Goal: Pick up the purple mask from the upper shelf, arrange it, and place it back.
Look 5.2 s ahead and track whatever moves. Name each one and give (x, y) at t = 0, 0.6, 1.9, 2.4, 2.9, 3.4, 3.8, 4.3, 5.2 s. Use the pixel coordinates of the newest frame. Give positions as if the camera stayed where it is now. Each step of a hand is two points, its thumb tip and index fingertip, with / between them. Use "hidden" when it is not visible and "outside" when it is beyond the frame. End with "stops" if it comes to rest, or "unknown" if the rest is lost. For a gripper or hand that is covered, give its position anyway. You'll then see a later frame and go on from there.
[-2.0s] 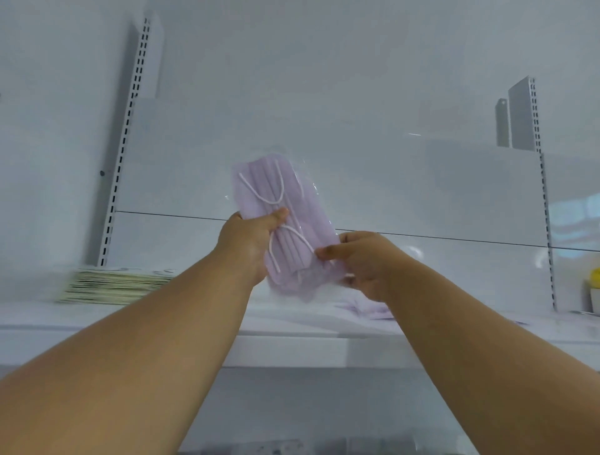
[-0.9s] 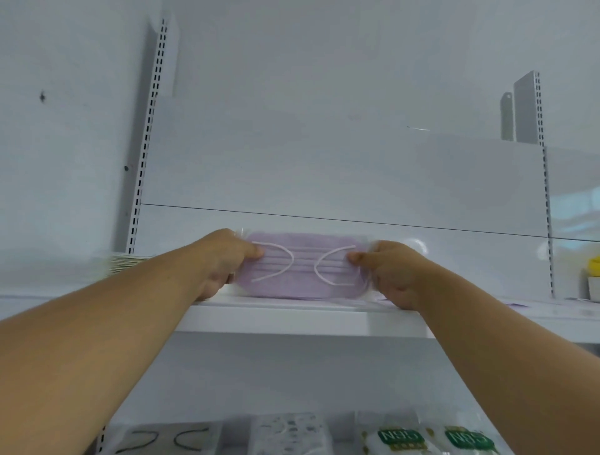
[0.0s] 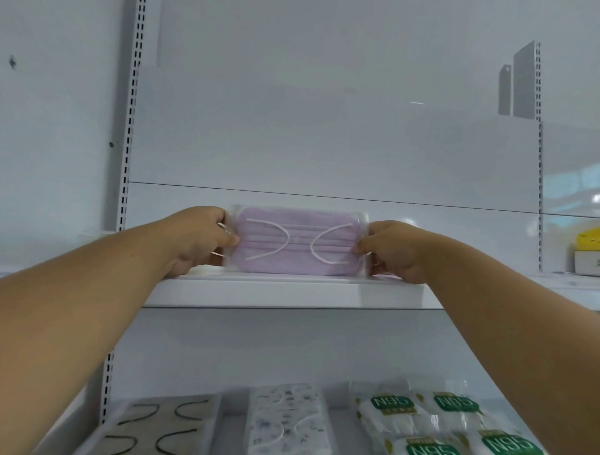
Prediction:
bunch of wrapped purple masks: (298, 241) (295, 240) (295, 241) (291, 216) (291, 231) (288, 240) (288, 211) (295, 229) (304, 244)
left hand: (232, 245)/(240, 238) (233, 249)/(231, 237) (228, 249)/(221, 243) (230, 209)/(228, 189) (238, 214)/(254, 223) (245, 220)/(257, 217) (241, 198)/(247, 185) (249, 210)/(261, 193) (265, 241)/(271, 235)
right hand: (356, 253)/(348, 249) (358, 246)/(359, 249) (359, 247)/(351, 242) (363, 219)/(352, 212) (337, 220)/(328, 230) (330, 249)/(324, 255) (317, 220)/(325, 212) (321, 249)/(320, 241) (335, 249)/(327, 236)

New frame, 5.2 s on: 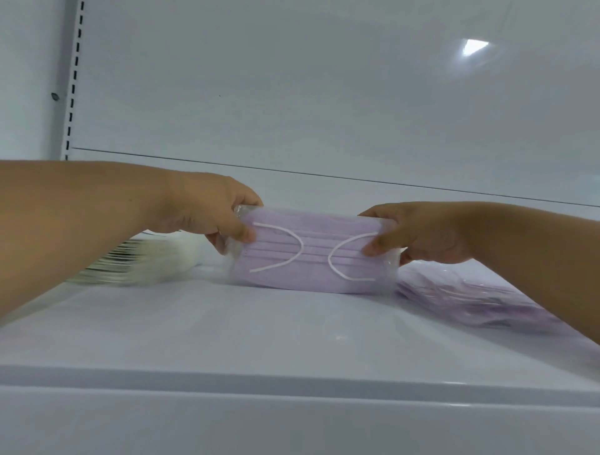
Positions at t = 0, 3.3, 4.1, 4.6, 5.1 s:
bunch of wrapped purple masks: (314, 251) (295, 268) stops
bunch of wrapped purple masks: (469, 294) (469, 294) (453, 272) (438, 230) (447, 189)
left hand: (252, 243)/(262, 234) (324, 227)/(327, 233) (411, 229)/(400, 246) (408, 236)/(399, 228) (421, 188)/(406, 178)
right hand: (367, 262)/(352, 238) (384, 231)/(393, 237) (461, 264)/(455, 276) (451, 233)/(457, 235) (447, 190)/(441, 170)

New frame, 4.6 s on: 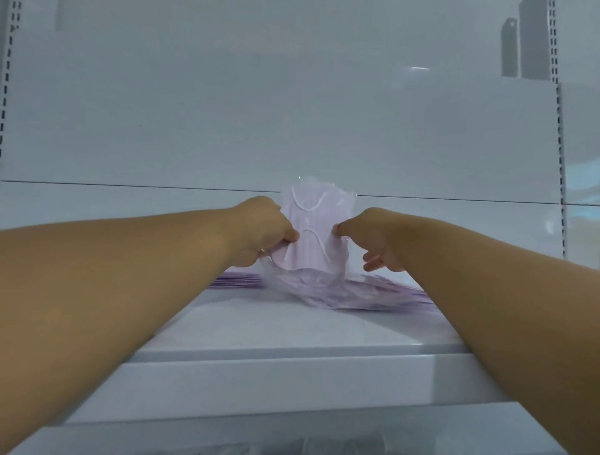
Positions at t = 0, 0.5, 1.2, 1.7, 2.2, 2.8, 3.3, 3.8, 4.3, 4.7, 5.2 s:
bunch of wrapped purple masks: (312, 232) (300, 200) (202, 184) (215, 263) (227, 259) (232, 250) (240, 278) (237, 288) stops
bunch of wrapped purple masks: (370, 293) (370, 293) (370, 293) (370, 293) (370, 293) (370, 293) (370, 293) (370, 293) (370, 293) (370, 293) (378, 279)
left hand: (294, 239)/(291, 233) (288, 197)/(283, 189) (131, 161)/(120, 143) (83, 260)/(97, 229) (98, 257)/(96, 241) (87, 245)/(89, 214) (116, 259)/(139, 264) (113, 275)/(138, 280) (129, 252)/(145, 263) (233, 249)/(241, 259) (324, 266)/(311, 276)
right hand: (334, 233)/(344, 235) (306, 197)/(312, 179) (230, 209)/(233, 201) (232, 246)/(237, 232) (257, 259)/(247, 253) (263, 255)/(260, 243) (274, 265)/(259, 275) (270, 273)/(257, 286) (257, 261)/(259, 268) (295, 257)/(308, 256) (370, 267)/(373, 264)

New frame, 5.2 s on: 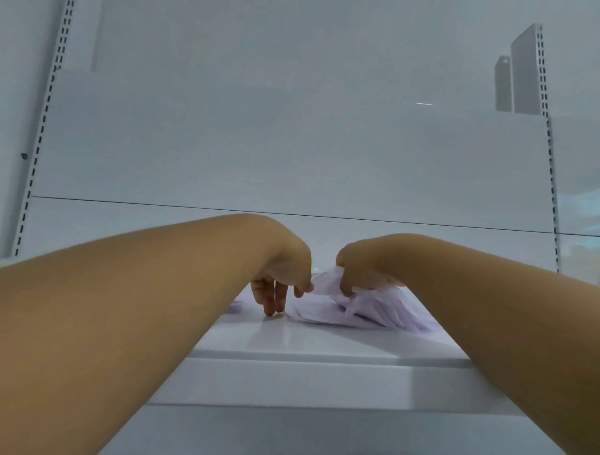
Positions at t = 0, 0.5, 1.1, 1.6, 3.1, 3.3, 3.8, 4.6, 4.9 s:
bunch of wrapped purple masks: (366, 300) (352, 285) (328, 293) (318, 278) (320, 239) (322, 256) (321, 245) (228, 276) (239, 278)
left hand: (306, 285)/(295, 293) (334, 227)/(328, 277) (320, 278)/(323, 277) (292, 260)/(301, 258) (319, 213)/(299, 199) (329, 217)/(311, 206) (329, 224)/(324, 209) (139, 276)/(143, 262) (148, 279)/(168, 259)
right hand: (349, 288)/(354, 285) (374, 256)/(361, 258) (352, 235)/(341, 239) (356, 276)/(342, 269) (336, 210)/(334, 215) (322, 220)/(332, 213) (335, 261)/(319, 242) (261, 269)/(272, 247) (274, 270)/(280, 243)

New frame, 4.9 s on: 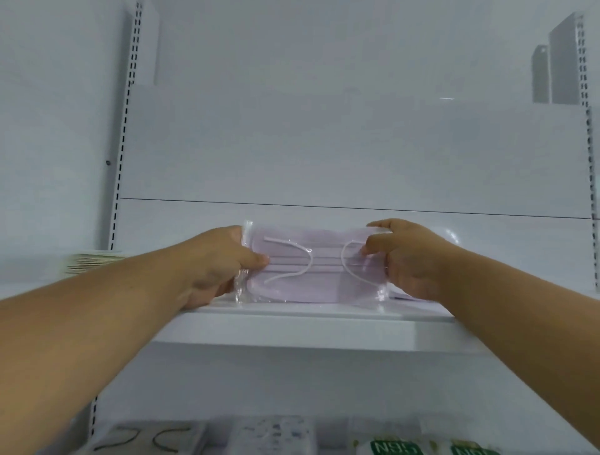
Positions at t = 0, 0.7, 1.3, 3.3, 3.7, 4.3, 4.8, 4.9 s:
bunch of wrapped purple masks: (316, 265) (274, 202) (238, 260) (268, 253) (269, 262) (279, 260) stops
left hand: (265, 265)/(274, 249) (260, 227)/(232, 211) (199, 255)/(213, 247) (228, 237)/(235, 251) (225, 255)/(232, 261) (252, 228)/(254, 239) (336, 258)/(329, 266) (358, 256)/(343, 268)
right hand: (360, 256)/(358, 234) (297, 226)/(293, 209) (290, 238)/(306, 221) (317, 252)/(319, 258) (316, 258)/(317, 261) (323, 228)/(325, 228) (403, 268)/(427, 268) (421, 268)/(439, 268)

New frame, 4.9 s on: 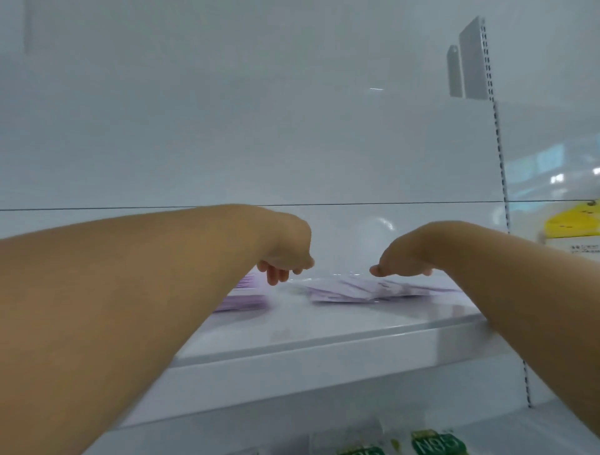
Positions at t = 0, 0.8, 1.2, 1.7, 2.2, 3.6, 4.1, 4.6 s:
bunch of wrapped purple masks: (366, 290) (345, 283) (325, 258) (329, 255) (339, 232) (276, 225) (235, 246) (259, 247)
left hand: (308, 258)/(292, 274) (350, 267)/(345, 266) (335, 250)/(306, 209) (347, 251)/(312, 209) (352, 240)/(345, 226) (267, 264)/(251, 227) (192, 259)/(214, 226) (170, 261)/(158, 232)
right hand: (375, 264)/(392, 261) (375, 273)/(360, 279) (373, 248)/(376, 258) (368, 251)/(379, 238) (364, 240)/(353, 227) (285, 223)/(285, 216) (293, 241)/(303, 204) (316, 262)/(306, 239)

